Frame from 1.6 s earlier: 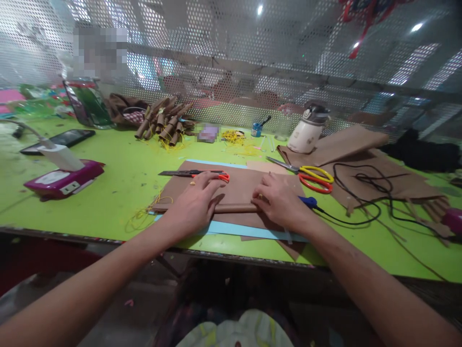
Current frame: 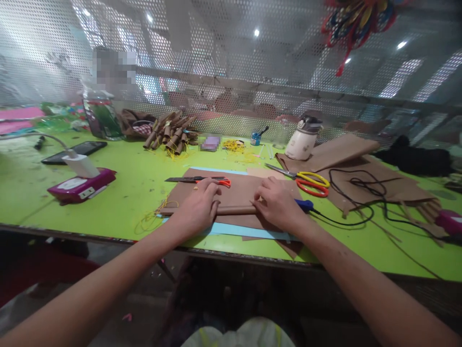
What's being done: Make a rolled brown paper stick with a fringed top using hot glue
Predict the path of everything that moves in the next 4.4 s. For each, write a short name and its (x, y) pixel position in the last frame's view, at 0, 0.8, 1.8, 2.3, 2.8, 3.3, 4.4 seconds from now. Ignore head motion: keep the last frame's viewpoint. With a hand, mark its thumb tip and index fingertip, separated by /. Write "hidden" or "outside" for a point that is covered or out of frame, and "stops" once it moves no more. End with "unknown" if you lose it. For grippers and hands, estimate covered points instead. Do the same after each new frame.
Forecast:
left hand: (218, 200)/(223, 195) (213, 199)/(222, 193) (206, 199)/(218, 190) (183, 145)/(175, 145) (227, 143)/(216, 146) (229, 151)/(223, 164) (220, 143)/(215, 169)
right hand: (254, 198)/(258, 202) (250, 200)/(254, 206) (240, 212)/(243, 214) (242, 213)/(243, 215) (239, 212)/(242, 215) stops

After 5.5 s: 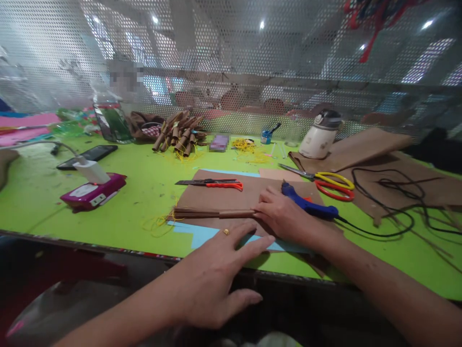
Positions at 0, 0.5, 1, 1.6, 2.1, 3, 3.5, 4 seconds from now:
rolled brown paper stick with fringed top and yellow string: (227, 213) (235, 197) (233, 177) (252, 153) (257, 157) (248, 163) (254, 171) (253, 169)
left hand: (258, 300)/(278, 242) (255, 294)/(270, 241) (245, 217)/(249, 207) (262, 163)/(265, 153) (266, 164)/(269, 164) (247, 150)/(250, 157) (260, 161)/(259, 167) (253, 156)/(260, 164)
right hand: (256, 213)/(257, 218) (259, 201)/(252, 202) (267, 189)/(257, 191) (286, 171)/(277, 180) (270, 181)/(258, 180) (273, 183)/(272, 201) (266, 188)/(263, 193) (277, 176)/(259, 190)

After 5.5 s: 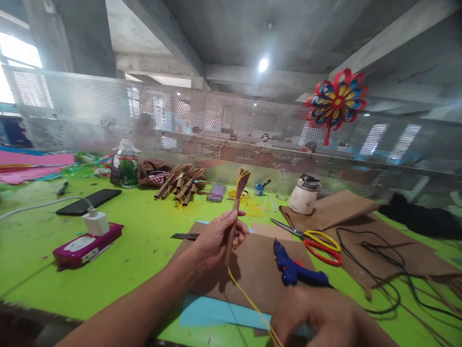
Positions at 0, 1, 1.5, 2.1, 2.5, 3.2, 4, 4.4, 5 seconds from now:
rolled brown paper stick with fringed top and yellow string: (234, 220) (251, 226) (250, 228) (245, 224) (232, 220) (235, 214) (243, 219) (248, 218) (237, 211)
left hand: (238, 214)/(244, 216) (258, 233)/(259, 237) (259, 234)/(259, 238) (249, 225)/(255, 231) (237, 214)/(242, 220) (242, 216)/(243, 221) (248, 226)/(246, 230) (247, 229)/(246, 230) (237, 221)/(237, 221)
right hand: outside (288, 192)/(288, 187) (289, 194)/(288, 192) (293, 201)/(297, 178) (283, 233)/(268, 221) (250, 243)/(243, 249) (272, 181)/(274, 184) (284, 183)/(284, 185) (286, 190)/(285, 196)

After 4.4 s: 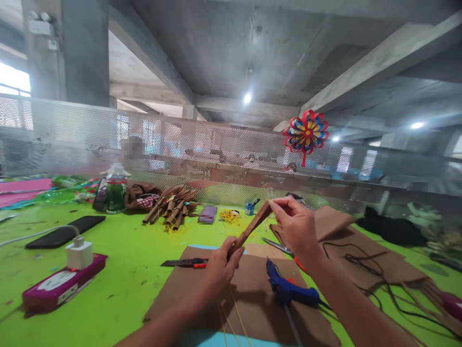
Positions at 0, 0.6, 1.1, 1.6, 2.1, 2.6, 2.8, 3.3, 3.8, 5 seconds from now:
rolled brown paper stick with fringed top and yellow string: (242, 238) (231, 232) (223, 233) (228, 239) (230, 252) (230, 250) (230, 247) (230, 238) (235, 244) (238, 242)
left hand: (241, 249)/(240, 251) (232, 242)/(232, 243) (227, 238)/(227, 236) (233, 240)/(234, 239) (231, 233)/(243, 237) (234, 235)/(243, 238) (233, 234)/(241, 240) (234, 231)/(237, 239) (239, 236)/(243, 244) (220, 225)/(220, 229)
right hand: (271, 203)/(271, 204) (273, 209)/(273, 214) (271, 213)/(267, 208) (215, 302)/(202, 298) (220, 295)/(210, 307) outside (244, 272)/(238, 287) (250, 248)/(248, 247) (228, 267)/(227, 263) (243, 264)/(240, 269)

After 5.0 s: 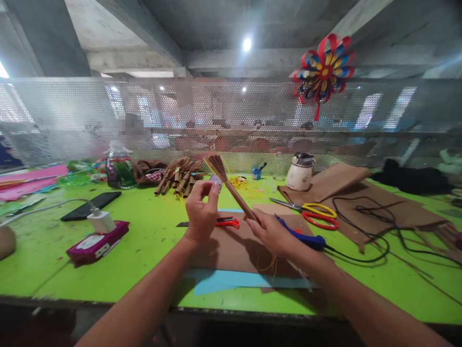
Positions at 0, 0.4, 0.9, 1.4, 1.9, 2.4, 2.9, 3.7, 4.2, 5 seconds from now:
rolled brown paper stick with fringed top and yellow string: (240, 201) (244, 219) (250, 224) (240, 226) (237, 233) stops
left hand: (219, 187)/(220, 191) (249, 219)/(247, 207) (251, 231)/(249, 232) (246, 232)/(241, 235) stops
right hand: (247, 220)/(245, 224) (264, 233)/(256, 234) (278, 235)/(273, 240) (264, 251)/(266, 256) (263, 254)/(268, 266) (269, 258)/(260, 263) (275, 251)/(265, 260) (274, 257)/(263, 262) (277, 257)/(262, 258) (277, 258)/(268, 263)

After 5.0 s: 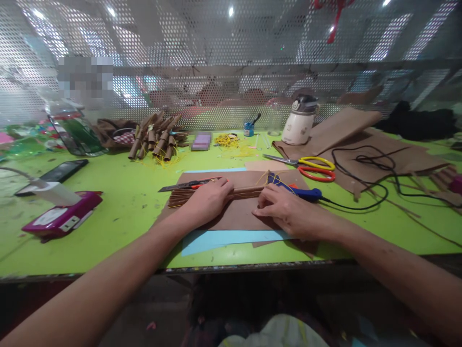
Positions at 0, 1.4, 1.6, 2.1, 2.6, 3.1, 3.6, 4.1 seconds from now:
rolled brown paper stick with fringed top and yellow string: (224, 195) (222, 193) (223, 194) (222, 194) (222, 193) (222, 192) (217, 194) (213, 197)
left hand: (233, 194)/(229, 195) (234, 194)/(229, 194) (234, 193)/(230, 194) (235, 194)/(231, 194) (234, 193)/(230, 194) (234, 193)/(229, 194) (231, 193)/(226, 196) (223, 198)/(223, 201)
right hand: (266, 216)/(257, 220) (316, 260)/(311, 274) (270, 263)/(257, 242) (233, 333)/(209, 321) (277, 278)/(270, 243) (300, 252)/(298, 229) (305, 238)/(295, 216) (277, 184)/(278, 176)

